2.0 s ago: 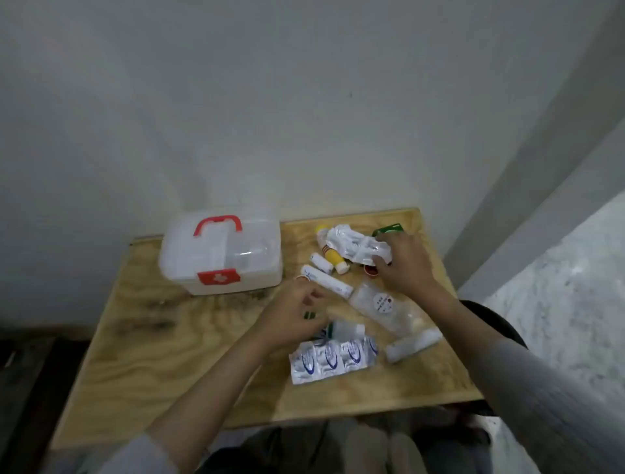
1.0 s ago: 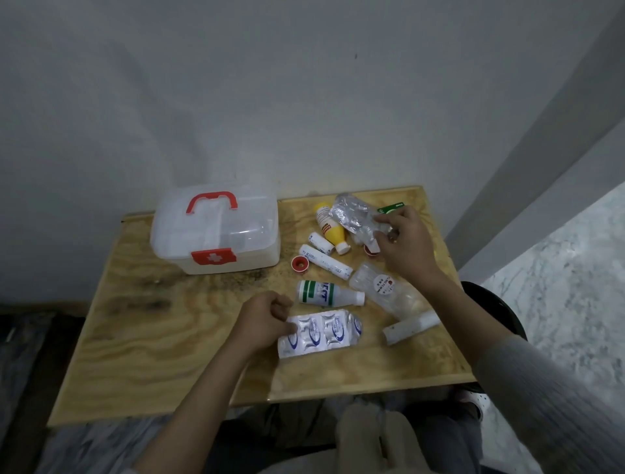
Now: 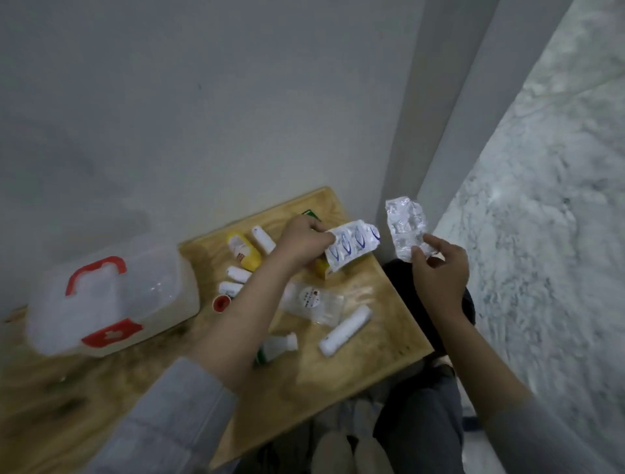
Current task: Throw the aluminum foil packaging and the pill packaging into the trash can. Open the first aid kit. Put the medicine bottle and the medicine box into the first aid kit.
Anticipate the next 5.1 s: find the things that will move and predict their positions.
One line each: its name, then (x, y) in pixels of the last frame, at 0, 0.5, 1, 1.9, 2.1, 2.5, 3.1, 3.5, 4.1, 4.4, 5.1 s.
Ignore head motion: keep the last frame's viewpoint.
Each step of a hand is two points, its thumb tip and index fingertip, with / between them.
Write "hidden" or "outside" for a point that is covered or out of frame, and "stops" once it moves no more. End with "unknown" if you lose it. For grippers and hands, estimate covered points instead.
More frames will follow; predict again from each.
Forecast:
crumpled silver foil packaging: (407, 228) (434, 311) hidden hidden hidden hidden hidden hidden hidden hidden hidden
silver pill strip with blue print: (352, 243) (427, 295) hidden hidden hidden hidden hidden hidden hidden hidden hidden
white first aid kit with clear lid and red handle: (112, 300) (112, 300) (112, 300) (131, 288) (134, 284) (132, 286) (127, 290) (137, 282) (142, 278) (138, 284) (134, 281)
white bottle with green label: (271, 348) (271, 348) (271, 348) (271, 348) (271, 348) (271, 348) (271, 348) (271, 348) (271, 348) (271, 348) (259, 352)
left hand: (330, 238)/(330, 238) (418, 246)/(399, 236) (281, 248)/(279, 231) (122, 345)/(20, 339) (121, 343)/(29, 337) (120, 340)/(29, 336) (84, 343)/(17, 337) (78, 345)/(56, 338) (75, 346)/(65, 337) (70, 347)/(55, 336) (81, 344)/(53, 332)
right hand: (415, 246)/(422, 233) (451, 285)/(466, 280) (333, 303)/(332, 287) (138, 338)/(112, 315) (150, 329)/(121, 310) (126, 336)/(126, 313) (59, 287)/(64, 272) (33, 223)/(59, 217) (65, 207)/(67, 182) (85, 245)/(77, 204) (282, 363)/(277, 349)

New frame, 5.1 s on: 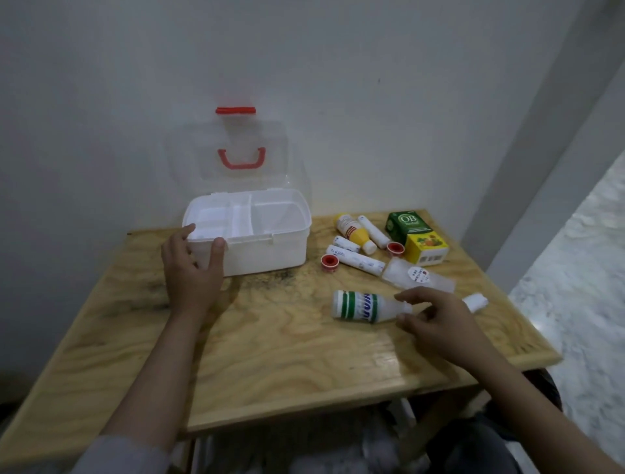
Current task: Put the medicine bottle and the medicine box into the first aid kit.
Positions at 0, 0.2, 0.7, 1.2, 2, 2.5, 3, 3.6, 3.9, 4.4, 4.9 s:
white bottle with green label: (368, 307) (363, 304) (323, 203) (268, 225) stops
green and yellow medicine box: (417, 237) (417, 237) (417, 237) (417, 237) (415, 235) (418, 235) (354, 167) (272, 202) (260, 215) (258, 222) (255, 223)
left hand: (219, 240)/(195, 228) (220, 240)/(195, 228) (220, 239)/(194, 226) (218, 238)/(192, 225) (219, 238)/(194, 227) (219, 238)/(189, 222) (221, 232)/(184, 205) (225, 229)/(190, 205) stops
right hand: (397, 318)/(394, 302) (396, 313)/(395, 305) (362, 202)/(361, 192) (274, 216)/(268, 206) (419, 250)/(429, 237) (425, 252)/(431, 246) (383, 183)/(383, 160) (287, 200)/(281, 189) (276, 224)/(272, 212) (282, 229)/(271, 220) (364, 221)/(354, 214)

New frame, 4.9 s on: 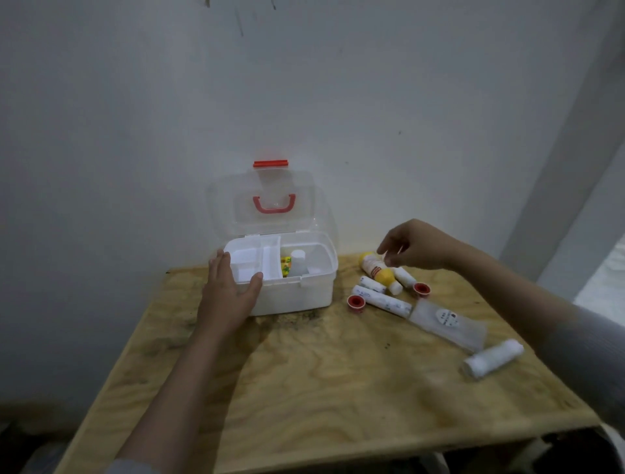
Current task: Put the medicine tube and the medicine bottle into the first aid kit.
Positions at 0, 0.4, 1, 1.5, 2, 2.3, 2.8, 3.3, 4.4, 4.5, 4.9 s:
clear plastic case with round sticker: (448, 324) (444, 322) (437, 270) (321, 241) (294, 253) (290, 257) (289, 262) hidden hidden hidden hidden
long white wrapped gauze roll: (382, 301) (382, 301) (382, 301) (382, 301) (382, 301) (382, 301) (382, 301) (382, 301) (414, 258) (412, 260) (404, 264)
long white wrapped gauze roll: (404, 277) (404, 277) (404, 277) (404, 277) (404, 277) (404, 277) (404, 277) (404, 277) (404, 277) (404, 277) (396, 267)
left hand: (259, 271)/(226, 248) (257, 272)/(226, 250) (258, 274)/(235, 254) (259, 272)/(246, 263) (259, 273)/(248, 269) stops
right hand: (390, 264)/(381, 258) (460, 345)/(456, 320) (453, 280)/(454, 265) (331, 236)/(329, 225) (304, 258)/(304, 247) (302, 263)/(304, 246) (306, 267)/(289, 249) (360, 250)/(351, 239) (427, 267)/(425, 265) (427, 270)/(419, 267) (400, 280)/(406, 277)

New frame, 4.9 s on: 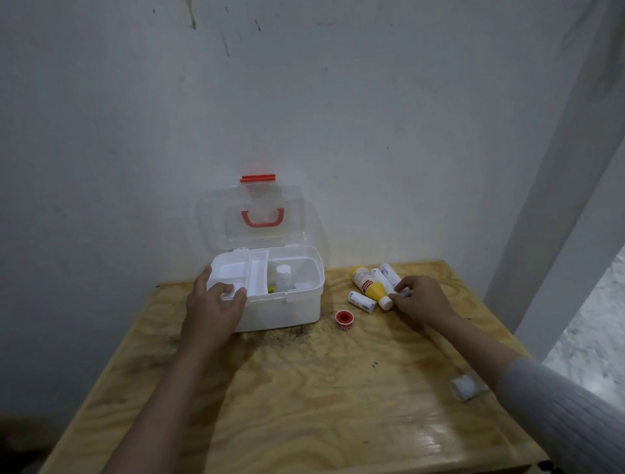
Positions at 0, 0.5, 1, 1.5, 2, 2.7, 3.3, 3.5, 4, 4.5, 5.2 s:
long white wrapped gauze roll: (394, 279) (397, 270) (327, 247) (301, 268) (296, 264) stops
long white wrapped gauze roll: (384, 282) (389, 275) (323, 262) (308, 271) stops
thick white bandage roll: (467, 387) (467, 387) (467, 387) (467, 387) (467, 387) (483, 381) (411, 327) (343, 287) (253, 265) (255, 276) (255, 276)
left hand: (243, 289)/(234, 287) (243, 290)/(234, 288) (243, 288)/(235, 287) (243, 288)/(234, 286) (243, 289)/(234, 287) (242, 288)/(233, 289) (242, 288)/(235, 289) (242, 288)/(235, 290) (243, 287)/(225, 271) (244, 287)/(224, 270) (243, 287)/(219, 269)
right hand: (390, 295)/(396, 292) (402, 285)/(401, 287) (345, 255)/(344, 253) (311, 262)/(305, 263) (312, 250)/(308, 240) (502, 371)/(489, 357) (432, 331)/(429, 317) (367, 289)/(365, 273) (251, 244)/(250, 237) (264, 245)/(268, 239) (351, 296)/(360, 300)

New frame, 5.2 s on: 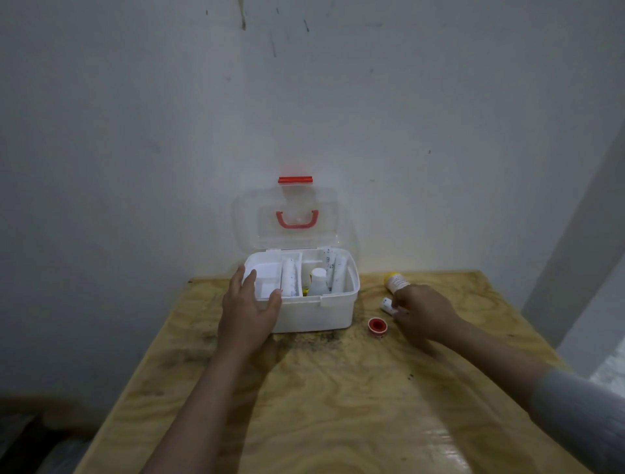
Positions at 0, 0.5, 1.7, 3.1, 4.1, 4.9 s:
short white wrapped gauze roll: (392, 307) (359, 253) (259, 290) stops
yellow bottle with white cap: (398, 284) (398, 284) (398, 284) (382, 284) (339, 279) (339, 283)
right hand: (385, 303)/(394, 308) (356, 254)/(362, 252) (394, 285)/(395, 276) (399, 280)/(402, 272) (344, 268)/(338, 257) (452, 329)/(448, 318)

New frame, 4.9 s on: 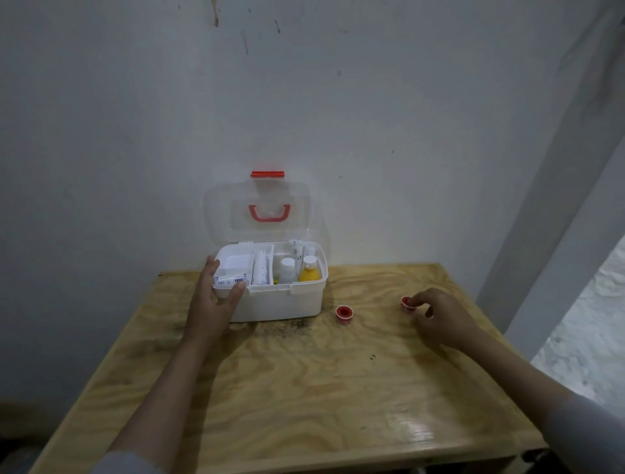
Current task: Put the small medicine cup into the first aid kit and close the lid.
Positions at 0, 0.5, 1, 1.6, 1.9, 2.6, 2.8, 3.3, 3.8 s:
small red and white cup-like spool: (408, 304) (364, 321) (359, 319) (356, 319) (358, 317) (271, 238) (242, 249) (240, 256) (241, 257)
small red and white cup-like spool: (344, 314) (344, 314) (342, 317) (340, 318) (341, 318) (253, 240) (228, 255) (227, 262) (227, 262)
right hand: (411, 314)/(408, 304) (361, 327)/(356, 311) (351, 327)/(344, 312) (346, 324)/(342, 314) (347, 322)/(344, 314) (255, 243)/(258, 235) (231, 255)/(231, 249) (242, 251)/(235, 247) (284, 191)/(298, 171)

